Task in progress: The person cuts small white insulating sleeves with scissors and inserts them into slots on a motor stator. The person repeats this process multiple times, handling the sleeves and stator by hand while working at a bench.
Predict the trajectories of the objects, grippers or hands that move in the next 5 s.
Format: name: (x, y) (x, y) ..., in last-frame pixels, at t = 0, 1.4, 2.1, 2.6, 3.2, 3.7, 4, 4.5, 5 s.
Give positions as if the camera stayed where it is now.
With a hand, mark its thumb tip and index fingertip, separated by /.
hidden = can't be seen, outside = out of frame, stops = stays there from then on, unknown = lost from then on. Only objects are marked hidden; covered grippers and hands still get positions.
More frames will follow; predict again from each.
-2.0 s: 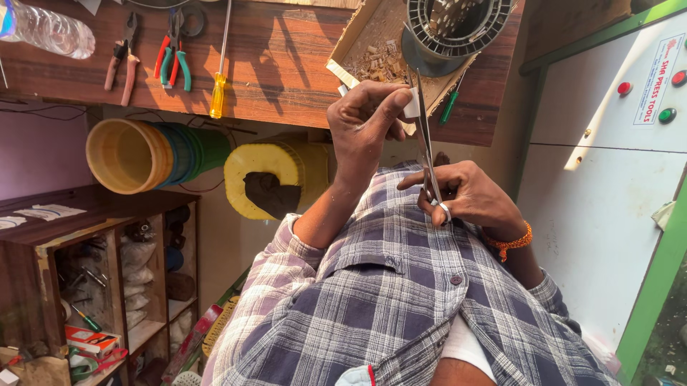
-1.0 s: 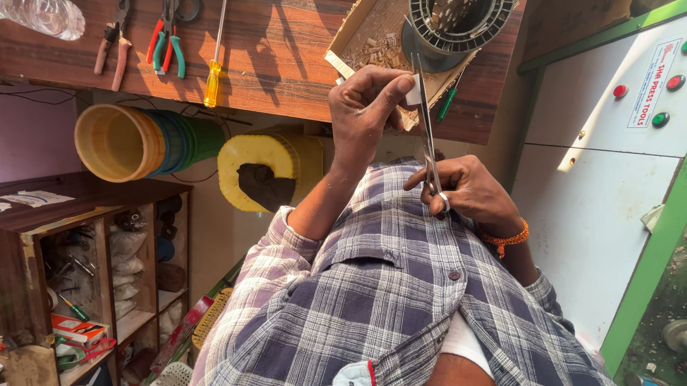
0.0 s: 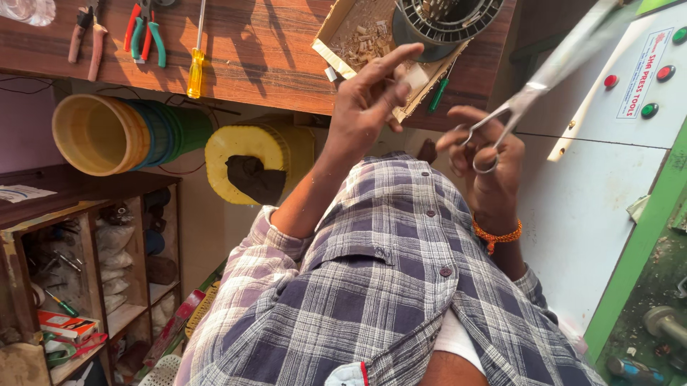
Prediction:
steel scissors: (526, 96) (501, 140) (442, 106) (421, 137) (412, 128) stops
small white insulating sleeve: (415, 77) (437, 122) (417, 88) (405, 87) (392, 81) (386, 79) stops
left hand: (413, 87)/(415, 47) (441, 124)/(444, 121) (414, 86)/(417, 50) (399, 82)/(410, 72) (386, 78)/(396, 60) (380, 76)/(389, 56) stops
right hand: (489, 153)/(453, 110) (440, 131)/(463, 120) (420, 161)/(402, 133) (433, 207)/(393, 174) (416, 192)/(395, 171) (415, 191)/(391, 168) (415, 195)/(395, 178) (422, 197)/(388, 169) (416, 191)/(400, 179)

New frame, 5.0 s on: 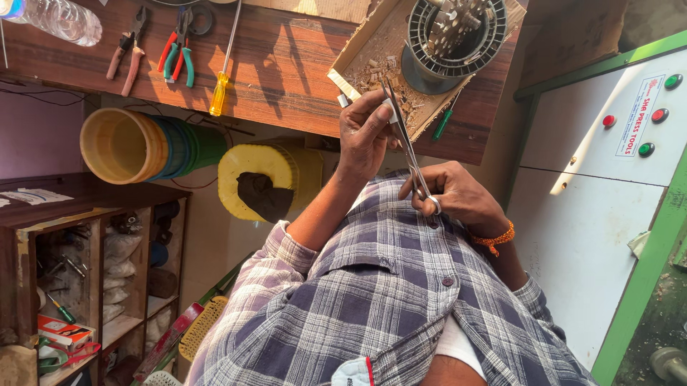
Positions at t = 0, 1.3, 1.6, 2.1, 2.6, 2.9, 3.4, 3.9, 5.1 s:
steel scissors: (409, 153) (402, 159) (511, 123) (454, 130) stops
small white insulating sleeve: (391, 112) (375, 121) (355, 103) (397, 119) (428, 134) (424, 139) (412, 116) (416, 111) (429, 129)
left hand: (385, 108)/(394, 91) (369, 109)/(379, 108) (347, 92)/(349, 81) (393, 113)/(400, 107) (423, 138)/(426, 120) (419, 144)/(419, 135) (405, 121)/(407, 114) (409, 116)/(410, 107) (421, 124)/(419, 130)
right hand: (417, 210)/(404, 199) (413, 215)/(411, 207) (475, 126)/(468, 131) (438, 144)/(451, 138) (431, 138)/(430, 130) (428, 146)/(426, 138) (418, 121)/(424, 111) (422, 117)/(426, 106) (431, 129)/(437, 123)

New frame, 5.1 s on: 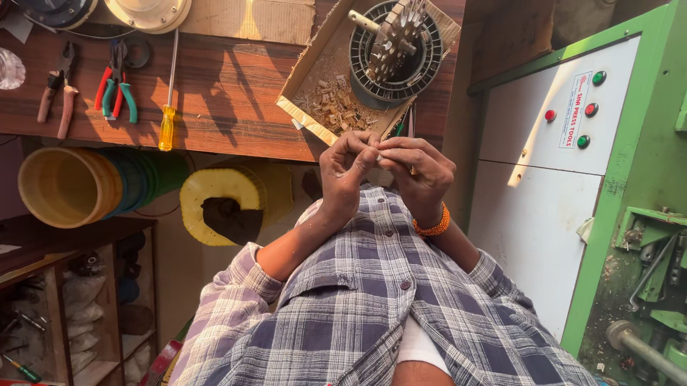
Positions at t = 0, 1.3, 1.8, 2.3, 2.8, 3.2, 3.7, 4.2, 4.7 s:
small white insulating sleeve: (379, 157) (399, 38) (409, 44) (424, 59) (398, 43) (395, 47) (390, 46) (415, 62) (400, 89)
slotted motor stator with shaft: (396, 41) (396, 35) (398, 27) (400, 33) (394, 33) (396, 37) (392, 37) (401, 42) (392, 55)
left hand: (371, 152)/(370, 157) (389, 58)/(387, 8) (403, 47)/outside (396, 44)/(380, 8) (398, 37)/outside (396, 41)/outside (396, 33)/outside (392, 55)/(364, 6) (400, 85)/(400, 75)
right hand: (380, 157)/(386, 151) (394, 21)/(402, 10) (413, 22)/(415, 15) (419, 39)/(422, 35) (396, 29)/(396, 20) (395, 40)/(397, 22) (381, 34)/(388, 25) (423, 42)/(424, 40) (412, 77)/(407, 81)

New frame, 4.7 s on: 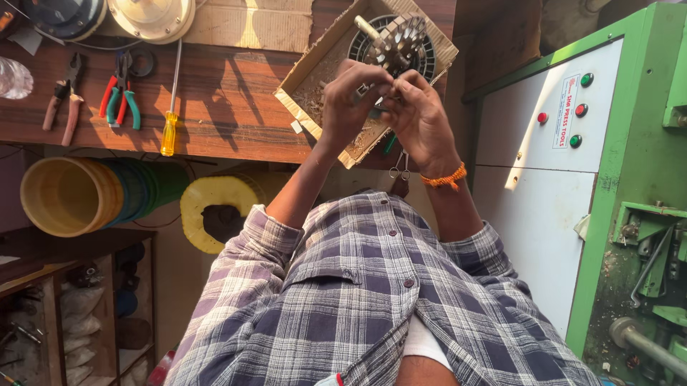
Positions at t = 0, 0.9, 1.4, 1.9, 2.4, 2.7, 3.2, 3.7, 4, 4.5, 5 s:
small white insulating sleeve: (393, 86) (385, 105) (374, 140) (376, 151) (370, 146) (366, 137) (369, 135) (376, 133) (401, 150) (386, 132) (367, 136)
left hand: (393, 82)/(393, 71) (322, 118)/(333, 126) (368, 141)/(365, 126) (363, 162)/(371, 151) (369, 148)/(368, 140) (366, 127)/(370, 122) (367, 133)/(370, 125) (377, 136)/(374, 134) (372, 133)/(378, 132) (384, 145)/(385, 127) (371, 140)/(371, 127)
right hand: (404, 74)/(399, 78) (378, 105)/(390, 87) (365, 133)/(369, 127) (381, 160)/(378, 157) (365, 151)/(367, 147) (370, 133)/(369, 125) (372, 136)/(372, 128) (380, 128)/(380, 130) (411, 138)/(410, 138) (390, 128)/(389, 112) (377, 141)/(374, 127)

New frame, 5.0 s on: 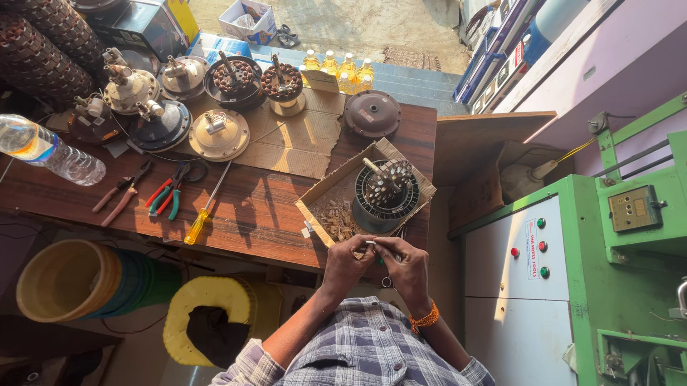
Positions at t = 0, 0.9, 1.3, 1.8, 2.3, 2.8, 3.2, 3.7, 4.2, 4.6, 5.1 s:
small white insulating sleeve: (370, 243) (376, 252) (370, 243) (381, 247) (384, 255) (382, 253) (374, 249) (379, 247) (381, 251) (387, 262) (364, 259)
left hand: (373, 247)/(374, 237) (371, 260)/(374, 248) (366, 240)/(364, 237) (373, 251)/(374, 245) (378, 258)/(382, 252) (375, 256)/(376, 249) (368, 253)/(370, 245) (374, 249)/(374, 243) (380, 255)/(374, 253) (388, 267)/(384, 261) (370, 267)/(367, 256)
right hand: (379, 248)/(377, 237) (382, 244)/(374, 243) (375, 247)/(372, 237) (386, 249)/(384, 249) (388, 252)/(389, 254) (383, 253)/(388, 248) (378, 249)/(378, 243) (380, 247)/(379, 245) (387, 249)/(384, 248) (395, 255)/(387, 261) (372, 258)/(368, 259)

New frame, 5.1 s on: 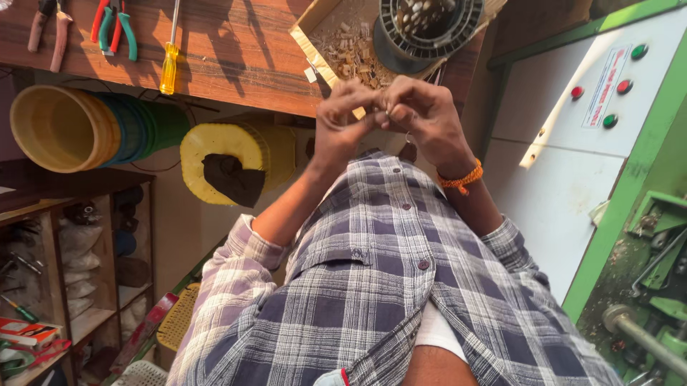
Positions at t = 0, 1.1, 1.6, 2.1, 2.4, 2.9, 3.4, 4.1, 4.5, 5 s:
small white insulating sleeve: (385, 110) (401, 90) hidden hidden hidden (434, 94) (454, 112) (511, 166) hidden hidden
left hand: (392, 120)/(389, 105) (392, 97)/(391, 94) (417, 103)/(410, 74) (432, 80)/(426, 60) (422, 94)/(407, 63) (443, 181)/(454, 181) (505, 199)/(508, 187) (447, 222)/(430, 203) (393, 257)/(385, 193) (342, 233)/(366, 187)
right hand: (398, 112)/(390, 111) (415, 86)/(412, 84) (400, 69)/(389, 79) (401, 68)/(390, 76) (402, 64)/(390, 73) (439, 52)/(422, 66) (464, 113)/(456, 79) (512, 161)/(527, 137) outside outside

